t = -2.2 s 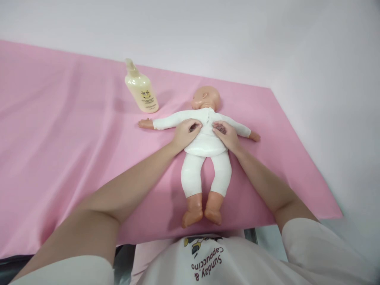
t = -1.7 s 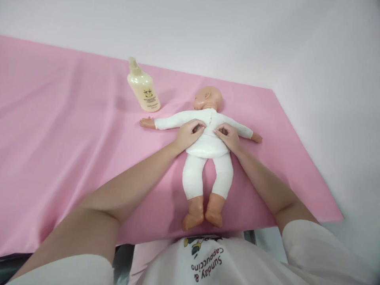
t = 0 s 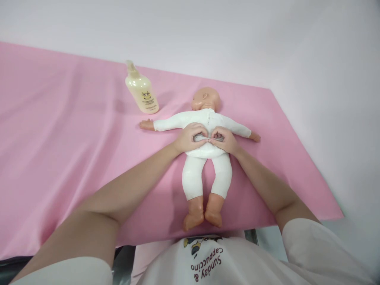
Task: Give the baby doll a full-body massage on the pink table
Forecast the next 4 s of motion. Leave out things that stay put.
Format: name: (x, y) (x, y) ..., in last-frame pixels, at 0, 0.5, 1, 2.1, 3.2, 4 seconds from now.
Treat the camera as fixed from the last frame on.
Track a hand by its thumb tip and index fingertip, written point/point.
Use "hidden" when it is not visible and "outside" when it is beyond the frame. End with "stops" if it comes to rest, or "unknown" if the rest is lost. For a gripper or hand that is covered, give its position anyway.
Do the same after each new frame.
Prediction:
left hand: (210, 140)/(206, 139) (205, 133)/(206, 128) (205, 131)/(207, 129) (203, 130)/(206, 130) stops
right hand: (207, 140)/(212, 140) (211, 132)/(209, 133) (212, 130)/(210, 128) stops

